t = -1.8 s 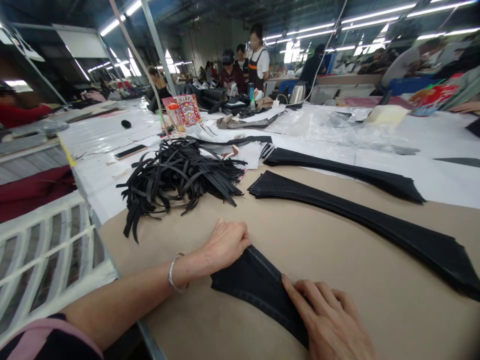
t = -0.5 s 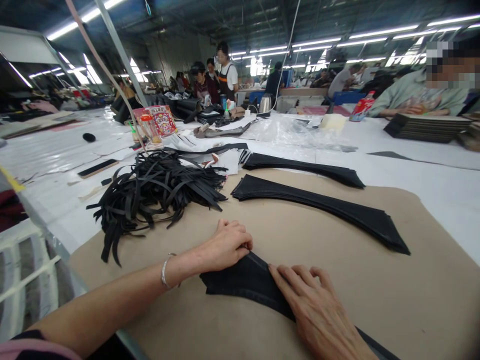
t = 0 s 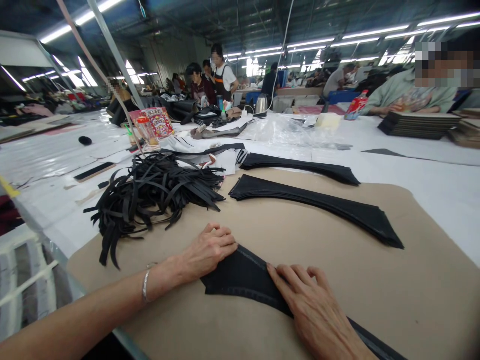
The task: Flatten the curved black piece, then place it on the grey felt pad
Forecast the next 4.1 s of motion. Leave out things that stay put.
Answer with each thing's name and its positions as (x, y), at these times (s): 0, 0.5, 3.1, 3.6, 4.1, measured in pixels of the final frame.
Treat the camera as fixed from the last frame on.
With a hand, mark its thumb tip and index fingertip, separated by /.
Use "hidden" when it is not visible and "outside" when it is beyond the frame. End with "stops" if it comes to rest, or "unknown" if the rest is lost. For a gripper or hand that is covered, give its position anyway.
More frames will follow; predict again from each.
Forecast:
curved black fabric piece: (305, 308) (324, 322) hidden (289, 300) (290, 305)
left hand: (232, 249)/(239, 251) (251, 266)/(265, 266) (244, 244)/(243, 243) (232, 248)/(237, 251) (234, 249)/(237, 253)
right hand: (292, 292)/(267, 267) (298, 298)/(278, 269) unknown

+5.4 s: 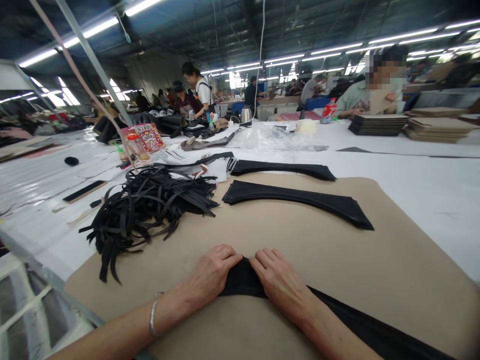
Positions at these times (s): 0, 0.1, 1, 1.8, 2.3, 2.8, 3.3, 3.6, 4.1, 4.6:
curved black fabric piece: (289, 293) (291, 294) (305, 297) (309, 300) (311, 301) (313, 303) (323, 308) (322, 308) (331, 314) (334, 314)
left hand: (234, 263)/(245, 263) (232, 264)/(246, 262) (249, 276)/(264, 269) (265, 284)/(284, 277) (275, 286)/(294, 285) (281, 296)/(305, 287) (285, 297)/(308, 288) (284, 297)/(309, 288) (312, 312)/(340, 303) (317, 313)/(348, 307)
right hand: (257, 270)/(252, 270) (262, 271)/(259, 272) (283, 284)/(273, 278) (313, 295)/(301, 293) (310, 297)/(301, 294) (310, 296)/(307, 296) (344, 310)/(339, 312) (347, 317)/(335, 309) (347, 319)/(341, 315) (397, 335)/(380, 331)

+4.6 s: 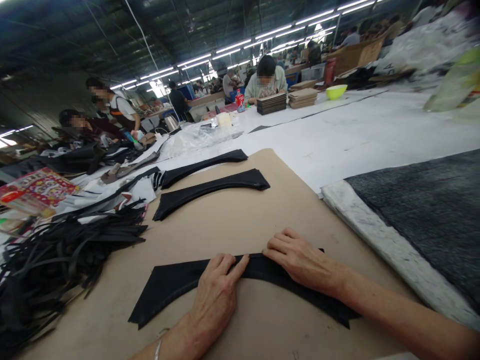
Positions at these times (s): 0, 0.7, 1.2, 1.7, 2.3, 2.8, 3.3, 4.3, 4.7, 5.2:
curved black fabric piece: (239, 267) (239, 268) (239, 270) (236, 269) (233, 269) (232, 268) (233, 268) (228, 269) stops
left hand: (229, 273)/(248, 255) (241, 272)/(258, 258) (257, 268)/(270, 253) (257, 271)/(275, 253) (265, 269)/(280, 257) (268, 267)/(284, 253) (273, 269)/(287, 254) (268, 269)/(281, 254) (267, 268)/(279, 251) (282, 259)/(284, 243)
right hand: (272, 255)/(267, 259) (277, 261)/(270, 261) (277, 262)/(274, 262) (299, 257)/(292, 255) (314, 256)/(301, 254) (317, 253)/(306, 253) (328, 258)/(305, 251) (335, 266)/(301, 251) (319, 267)/(288, 254) (322, 263)/(312, 241)

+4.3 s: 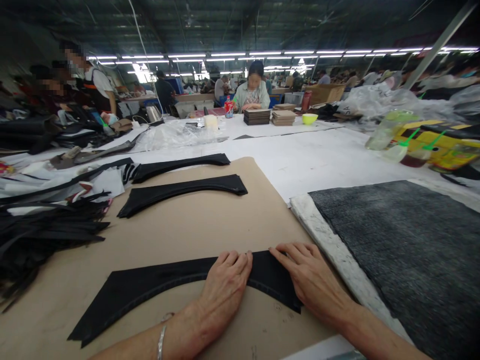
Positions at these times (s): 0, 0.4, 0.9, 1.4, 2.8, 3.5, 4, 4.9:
curved black fabric piece: (199, 270) (198, 271) (195, 270) (192, 274) (186, 288) stops
left hand: (238, 269)/(251, 255) (237, 268)/(250, 252) (252, 259)/(255, 245) (260, 273)/(258, 270) (271, 259)/(279, 261) (279, 274)/(282, 280) (279, 272)/(282, 280) (280, 274)/(284, 287)
right hand: (294, 266)/(268, 253) (282, 267)/(258, 255) (284, 263)/(278, 244) (287, 272)/(283, 267) (285, 287)/(288, 302) (301, 286)/(296, 285) (302, 289)/(295, 288) (299, 284)/(298, 289)

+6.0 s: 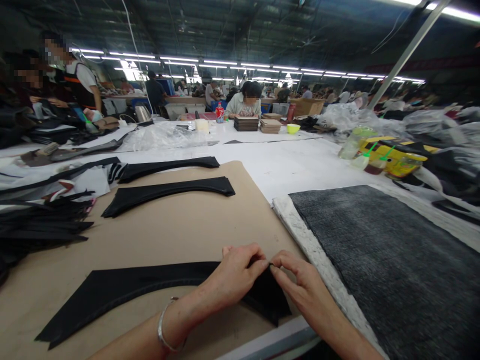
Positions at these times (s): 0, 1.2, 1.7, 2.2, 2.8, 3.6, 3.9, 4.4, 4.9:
curved black fabric piece: (175, 275) (187, 271) (181, 271) (184, 200) (189, 185) (202, 186) stops
left hand: (266, 261)/(265, 272) (142, 299)/(150, 263) (95, 294)/(108, 280) (109, 207)/(111, 202) (135, 187)/(135, 180) (220, 226)/(225, 219) (331, 309)/(349, 308) outside outside

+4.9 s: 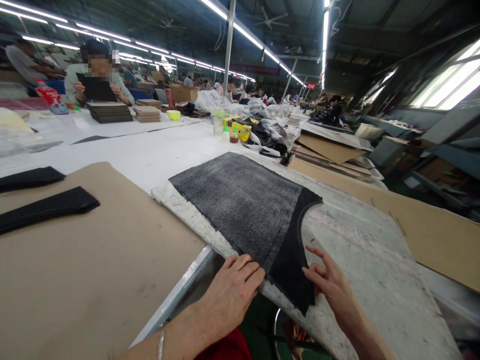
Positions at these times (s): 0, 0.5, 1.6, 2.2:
left hand: (259, 288)/(268, 277) (259, 291)/(267, 278) (303, 326)/(310, 300) (310, 330)/(296, 293)
right hand: (302, 264)/(305, 250) (310, 254)/(302, 243) (310, 270)/(289, 270) (301, 259)/(290, 262)

